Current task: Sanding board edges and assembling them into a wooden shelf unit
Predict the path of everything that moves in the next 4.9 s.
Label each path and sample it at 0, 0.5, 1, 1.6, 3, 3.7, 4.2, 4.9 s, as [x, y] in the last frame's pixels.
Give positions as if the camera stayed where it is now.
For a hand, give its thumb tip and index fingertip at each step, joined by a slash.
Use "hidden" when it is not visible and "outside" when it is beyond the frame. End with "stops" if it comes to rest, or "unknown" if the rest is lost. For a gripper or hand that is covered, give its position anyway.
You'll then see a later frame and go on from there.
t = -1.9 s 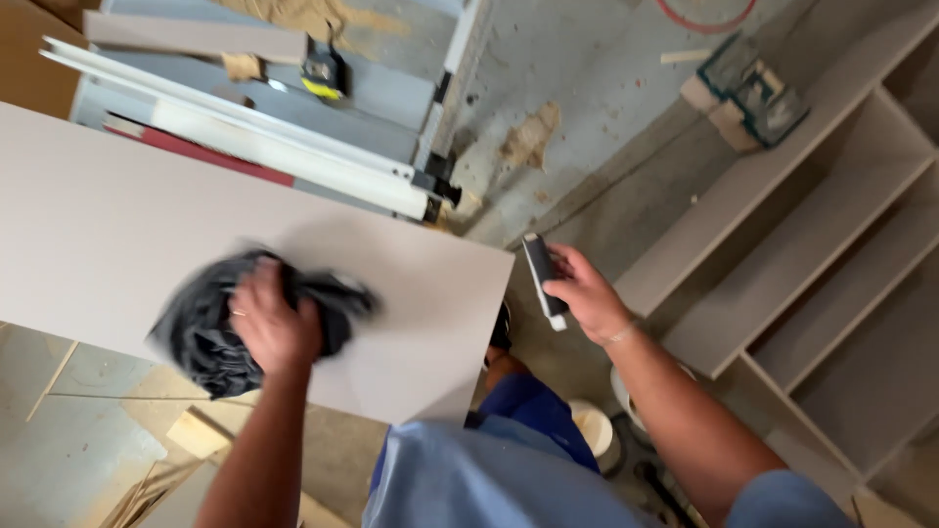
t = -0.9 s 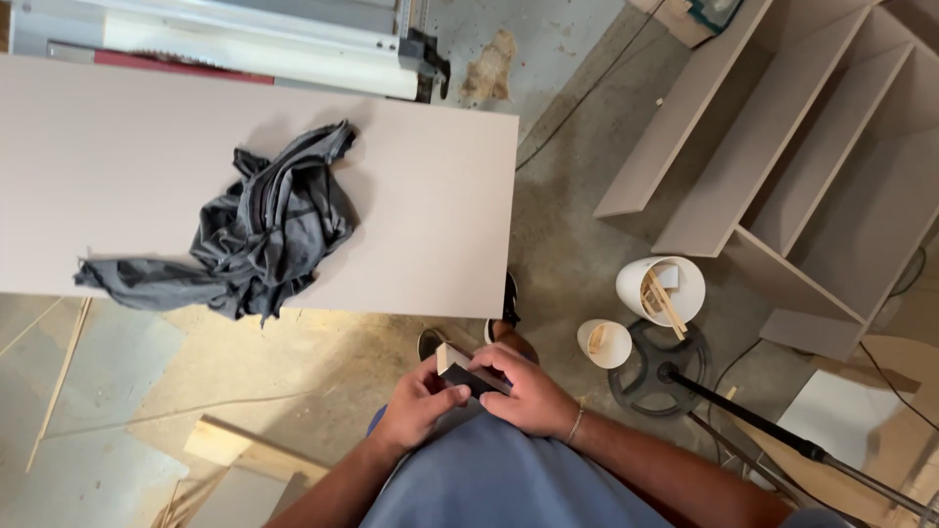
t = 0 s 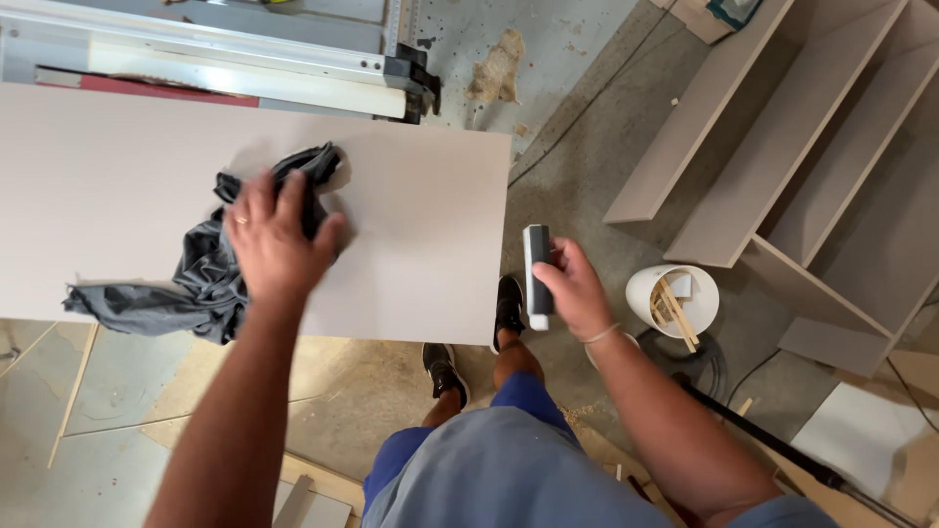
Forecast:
sanding block: [538, 276] [503, 274] [493, 329] [493, 313] [511, 176] [501, 216] [510, 163] [500, 249]
left hand: [338, 222]/[302, 178] [341, 218]/[299, 166] [346, 218]/[298, 166] [349, 221]/[297, 168] [352, 230]/[302, 172] stops
right hand: [536, 271]/[542, 250] [495, 262]/[515, 235] [481, 324]/[494, 292] [481, 304]/[496, 275] [499, 174]/[520, 149] [495, 207]/[513, 182] [498, 167]/[517, 142] [497, 237]/[512, 215]

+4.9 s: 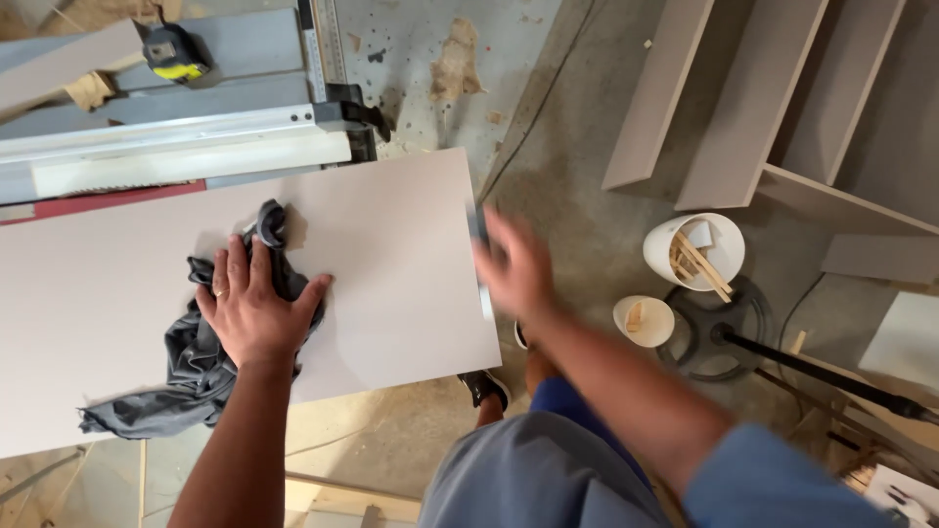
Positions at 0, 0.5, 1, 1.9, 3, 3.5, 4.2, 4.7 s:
dark gray cloth rag: [220, 330] [225, 332] [240, 334] [306, 323] [426, 501] [452, 350] [537, 122] [496, 311]
sanding block: [481, 260] [470, 195] [569, 316] [593, 370] [386, 434] [238, 353] [239, 345] [242, 338]
left hand: [328, 279]/[257, 238] [329, 280]/[257, 240] [307, 299]/[226, 265] [376, 324]/[328, 292] [338, 462]/[388, 411] [181, 362]/[213, 330] [207, 342]/[236, 327] [211, 340]/[228, 328]
right hand: [475, 248]/[485, 221] [464, 190]/[477, 156] [556, 310]/[579, 267] [581, 368]/[608, 330] [474, 482]/[411, 417] [442, 407]/[418, 358] [514, 112]/[527, 79] [499, 342]/[468, 311]

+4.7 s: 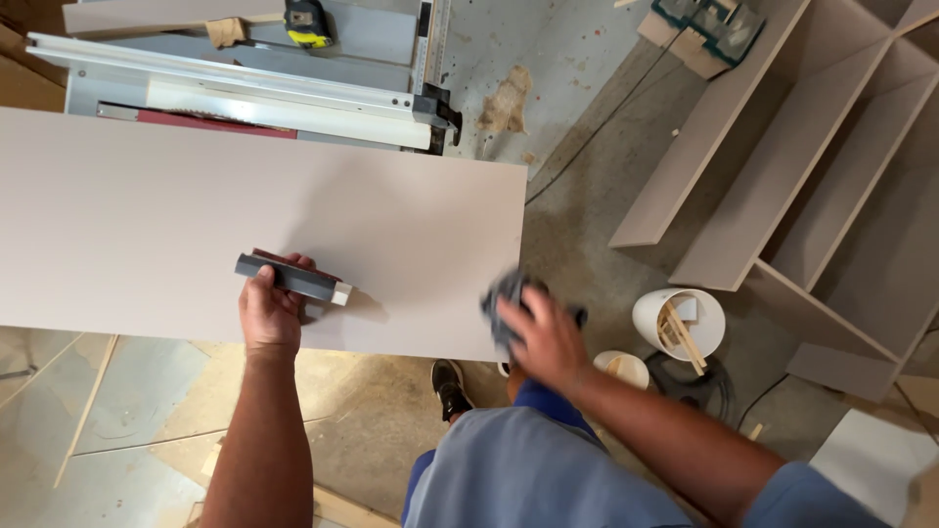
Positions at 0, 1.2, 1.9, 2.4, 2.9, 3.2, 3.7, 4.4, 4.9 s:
dark gray cloth rag: [521, 311] [588, 172] [550, 265] [567, 268] [659, 209] [544, 233] [563, 393] [574, 194] outside
sanding block: [293, 277] [418, 427] [497, 388] [501, 391] [484, 428] [477, 406] [478, 409] [438, 451] [442, 291]
left hand: [269, 270]/[283, 266] [389, 432]/[397, 410] [467, 394]/[478, 360] [466, 390]/[476, 360] [452, 431]/[463, 383] [448, 409]/[451, 370] [449, 415]/[450, 369] [415, 461]/[414, 440] [428, 307]/[418, 298]
right hand: [515, 341]/[497, 304] [571, 166]/[560, 135] [559, 267]/[521, 251] [570, 247]/[530, 237] [612, 196]/[617, 177] [518, 201]/[522, 205] [518, 404]/[527, 385] [565, 139]/[566, 149] outside

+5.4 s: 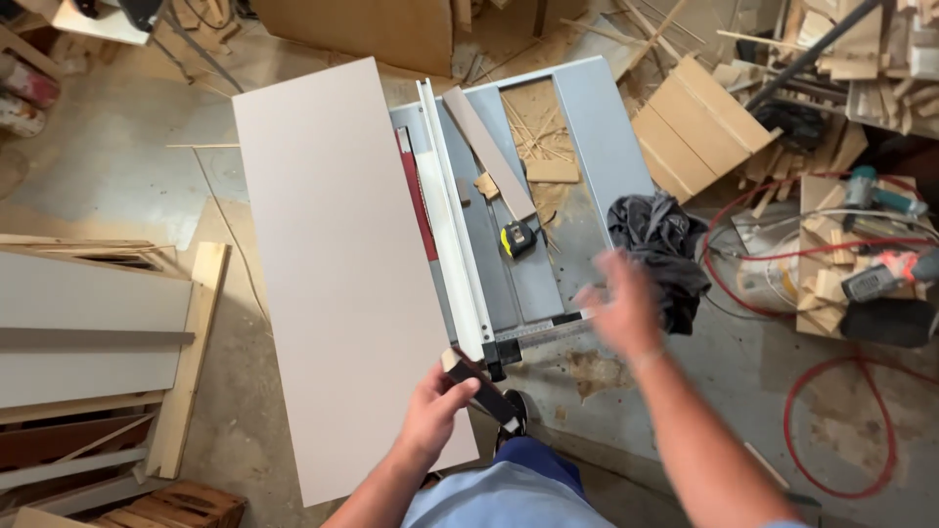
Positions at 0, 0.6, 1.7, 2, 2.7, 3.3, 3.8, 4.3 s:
sanding block: [480, 389] [536, 287] [528, 290] stops
left hand: [473, 381]/[474, 369] [481, 391]/[482, 392] [259, 487]/[244, 515] [265, 482]/[249, 501] [282, 388]/[283, 396] [286, 390]/[275, 400] [285, 389]/[273, 393] [186, 287]/[194, 263]
right hand: [579, 296]/[594, 266] [532, 313]/[551, 298] [455, 425]/[461, 440] [330, 477]/[358, 421] [486, 446]/[474, 441] [357, 484]/[339, 492] [409, 494]/[412, 489] [458, 403]/[467, 429]

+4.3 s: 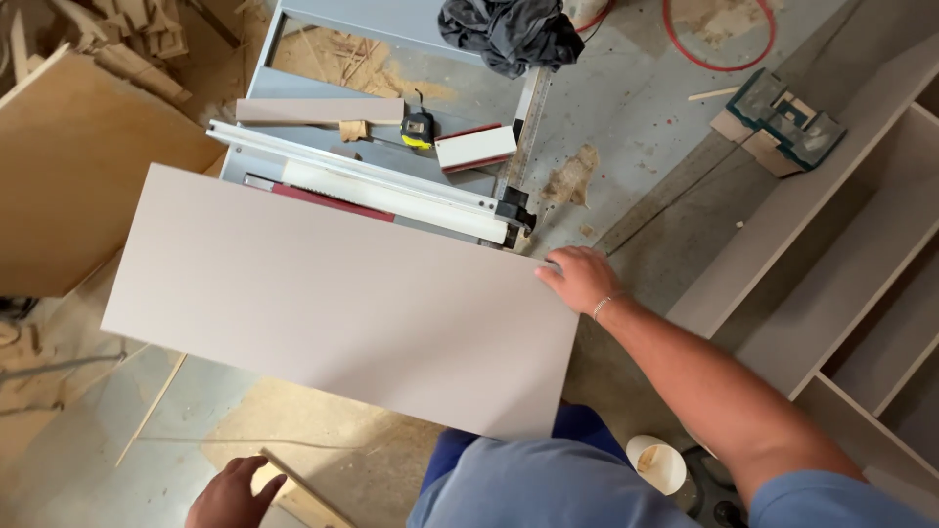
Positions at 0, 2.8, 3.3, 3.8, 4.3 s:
long beige laminated board: [345, 305] [913, 388] [904, 282] outside [875, 403]
left hand: [283, 476]/[264, 460] [740, 207]/[770, 219] [724, 133]/[730, 156] [657, 60]/[667, 69] [711, 218]/[698, 217]
right hand: [540, 270]/[566, 275] outside outside outside [903, 428]/[923, 449]

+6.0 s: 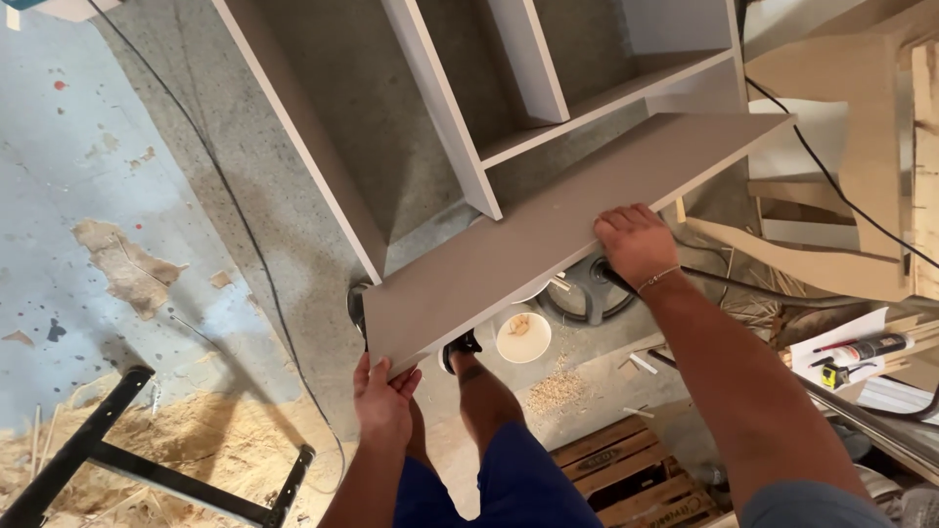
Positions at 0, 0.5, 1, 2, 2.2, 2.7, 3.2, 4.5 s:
long beige laminated board: [555, 235] [558, 221] [558, 196] [556, 186] [549, 181] [553, 183] [567, 184] [562, 186]
left hand: [382, 361]/[370, 352] [393, 337]/[380, 331] [396, 299]/[382, 301] [405, 270]/[399, 269] [402, 268]/[397, 268] [399, 264]/[404, 262] [394, 272]/[406, 268] [411, 263]/[396, 265]
right hand: [607, 241]/[597, 228] [606, 225]/[597, 214] [593, 199]/[595, 195] [585, 197]/[584, 195] [586, 188]/[586, 190] [583, 184]/[585, 186] [589, 181]/[594, 181] [593, 186]/[592, 184]

